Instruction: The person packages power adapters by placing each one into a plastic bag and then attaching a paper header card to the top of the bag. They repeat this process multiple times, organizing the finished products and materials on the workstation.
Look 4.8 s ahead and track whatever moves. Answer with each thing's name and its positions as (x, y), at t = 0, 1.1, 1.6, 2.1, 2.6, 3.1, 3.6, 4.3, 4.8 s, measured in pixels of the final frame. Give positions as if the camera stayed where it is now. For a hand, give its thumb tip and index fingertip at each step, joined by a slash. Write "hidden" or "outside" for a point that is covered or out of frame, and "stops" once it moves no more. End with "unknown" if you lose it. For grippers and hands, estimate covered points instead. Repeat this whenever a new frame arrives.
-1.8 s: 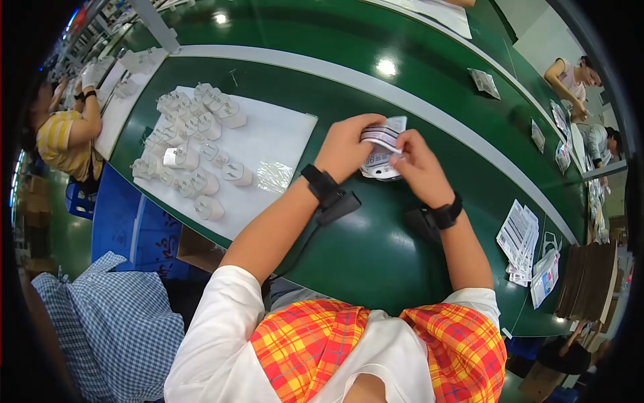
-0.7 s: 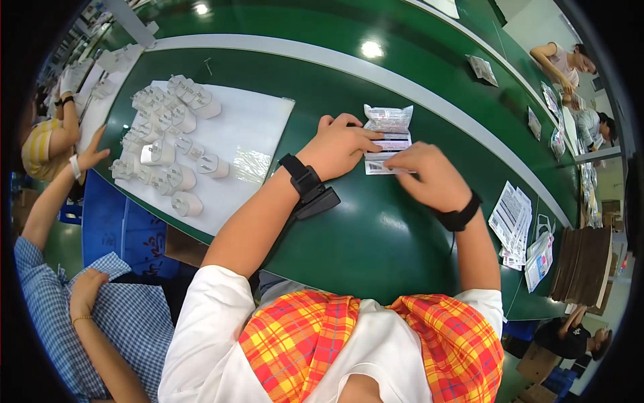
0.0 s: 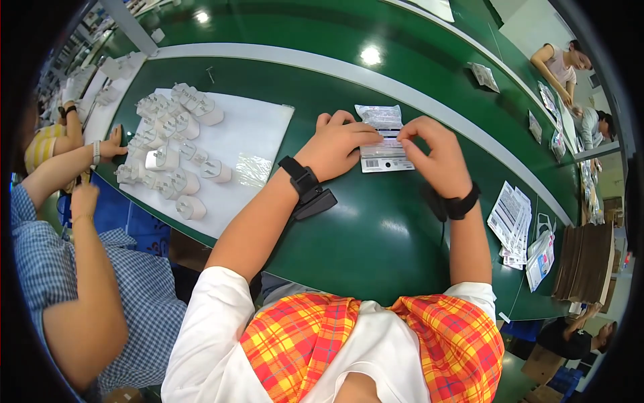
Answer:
printed USB charger bag: (383, 138) (368, 126) (373, 129) (374, 127) (362, 118) (395, 121) (390, 144) stops
left hand: (352, 152)/(376, 139) (348, 106)/(356, 108) (356, 111)/(363, 112) (355, 110)/(363, 112) (341, 103)/(350, 105) (364, 128)/(372, 128) (366, 163)/(380, 157) (364, 169)/(375, 156) (367, 166)/(375, 151)
right hand: (405, 156)/(398, 140) (380, 154)/(372, 137) (373, 163)/(379, 133) (380, 161)/(380, 132) (422, 125)/(413, 123) (412, 141)/(405, 134) (383, 176)/(378, 172) (526, 273)/(528, 273) (513, 262)/(525, 246)

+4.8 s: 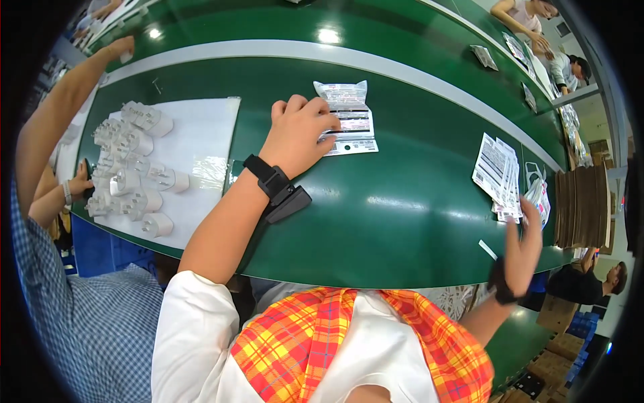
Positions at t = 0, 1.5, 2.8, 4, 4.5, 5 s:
printed USB charger bag: (346, 118) (503, 62) stops
printed USB charger bag: hidden (318, 111) (301, 124) (298, 110) (303, 95) (331, 99)
white power adapter: hidden hidden (349, 105) hidden (320, 123) (342, 130)
left hand: (329, 142)/(334, 124) (321, 129)/(329, 115) (342, 133)/(344, 114) (302, 113)/(307, 88) (320, 94)/(325, 91) (317, 90)/(329, 93)
right hand: (510, 218)/(521, 199) (334, 148)/(324, 142) (364, 108)/(346, 79) (341, 128)/(344, 121) (375, 95)/(376, 83) (373, 99)/(360, 101)

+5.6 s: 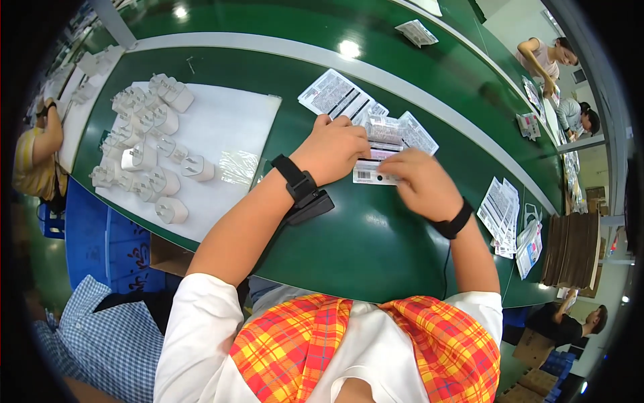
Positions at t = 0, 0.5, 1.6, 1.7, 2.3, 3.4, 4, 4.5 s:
printed USB charger bag: (380, 149) (387, 143) (412, 147) (407, 144) (458, 71) stops
printed USB charger bag: (337, 99) (337, 99) (337, 99) (337, 99) (350, 126) (369, 122) (361, 130) (338, 118)
white power adapter: (198, 168) (198, 168) (198, 168) (198, 168) (198, 168) (204, 161) (379, 110) (370, 123)
left hand: (356, 159)/(365, 157) (359, 162)/(371, 152) (361, 163)/(364, 148) (361, 163)/(365, 147) (338, 126)/(344, 119) (369, 154)/(365, 124) (360, 134)/(362, 121) (354, 139)/(353, 109)
right hand: (402, 171)/(390, 160) (374, 179)/(368, 174) (400, 155)/(407, 121) (399, 151)/(405, 118) (384, 107)/(385, 91) (206, 169)/(199, 138) (380, 132)/(383, 100) (362, 149)/(371, 124)

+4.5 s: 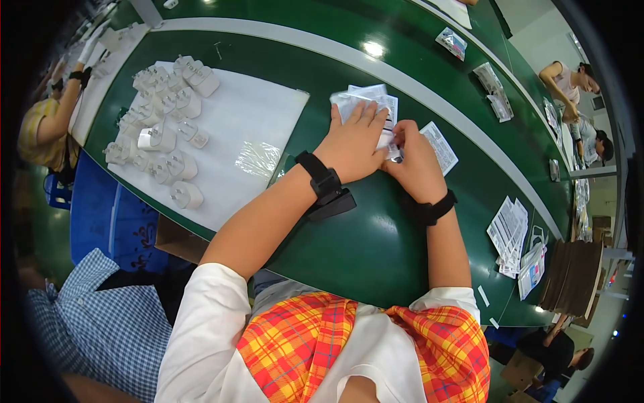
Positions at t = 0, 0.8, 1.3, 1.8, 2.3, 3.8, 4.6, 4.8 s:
printed USB charger bag: (362, 121) (398, 130) (410, 115) (398, 138) (402, 144) (493, 86) stops
printed USB charger bag: (376, 96) (376, 96) (376, 96) (376, 96) (376, 96) (395, 126) (380, 122) (374, 107)
white power adapter: (398, 132) (380, 150) hidden hidden hidden hidden hidden hidden
left hand: (378, 145)/(380, 114) (383, 113)/(382, 115) (379, 117)/(384, 110) (374, 153)/(389, 149) (383, 167)/(390, 147) (362, 125)/(371, 121) (384, 146)/(381, 110) (384, 150)/(389, 123)
right hand: (385, 156)/(396, 132) (412, 136)/(411, 128) (421, 138)/(411, 130) (395, 171)/(388, 168) (522, 267)/(524, 262) (480, 95)/(481, 95) (395, 177)/(384, 164) (241, 151)/(231, 120)

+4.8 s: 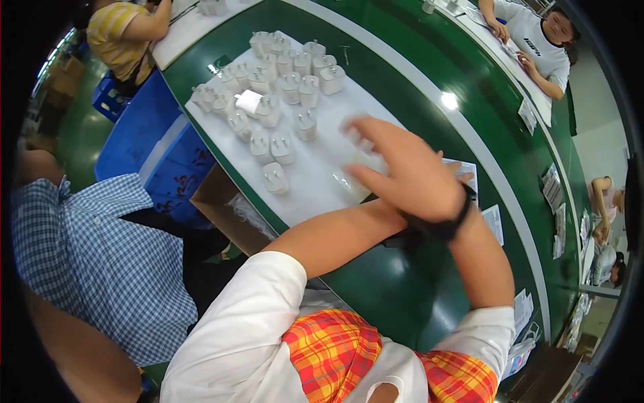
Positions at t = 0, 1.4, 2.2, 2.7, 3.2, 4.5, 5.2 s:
printed USB charger bag: (465, 176) (451, 188) (471, 196) (471, 201) (465, 207) (463, 208) (459, 213)
white power adapter: (306, 126) (460, 213) (459, 215) hidden hidden hidden hidden
left hand: (451, 211)/(463, 190) (453, 209)/(462, 186) (472, 194)/(471, 190) (456, 197)/(464, 195) (442, 215)/(459, 216) (447, 220)/(456, 213) (443, 224)/(460, 205)
right hand: (359, 166)/(360, 134) (453, 226)/(471, 210) (486, 213)/(480, 212) (484, 225)/(480, 217) (449, 240)/(452, 232) (489, 373)/(500, 369) (473, 233)/(480, 225)

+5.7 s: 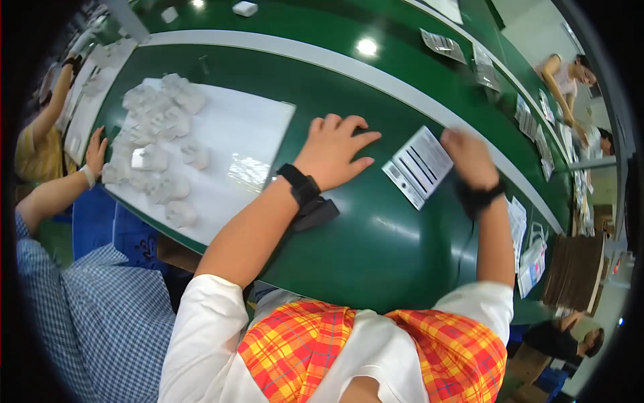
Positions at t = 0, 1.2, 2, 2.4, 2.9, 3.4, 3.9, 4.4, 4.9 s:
printed USB charger bag: (418, 167) (381, 121) (368, 142) (370, 132) (377, 139) (401, 143) (406, 132) (397, 148) (402, 145)
white power adapter: (195, 156) (195, 156) (397, 149) (389, 151) (387, 158) (384, 166) (396, 160) hidden hidden
left hand: (369, 159)/(379, 137) (390, 168)/(393, 140) (369, 150)/(381, 129) (382, 158)/(378, 128) (371, 138)/(374, 112) (388, 138)/(384, 133) (380, 116)/(387, 119) (372, 159)/(386, 152) (377, 161)/(390, 152)
right hand: (449, 142)/(448, 135) (254, 162)/(256, 127) (392, 169)/(407, 133) (385, 164)/(402, 134) (387, 162)/(396, 144) (415, 142)/(406, 140) (422, 133)/(409, 141) (409, 177)/(401, 165) (397, 181)/(395, 178)

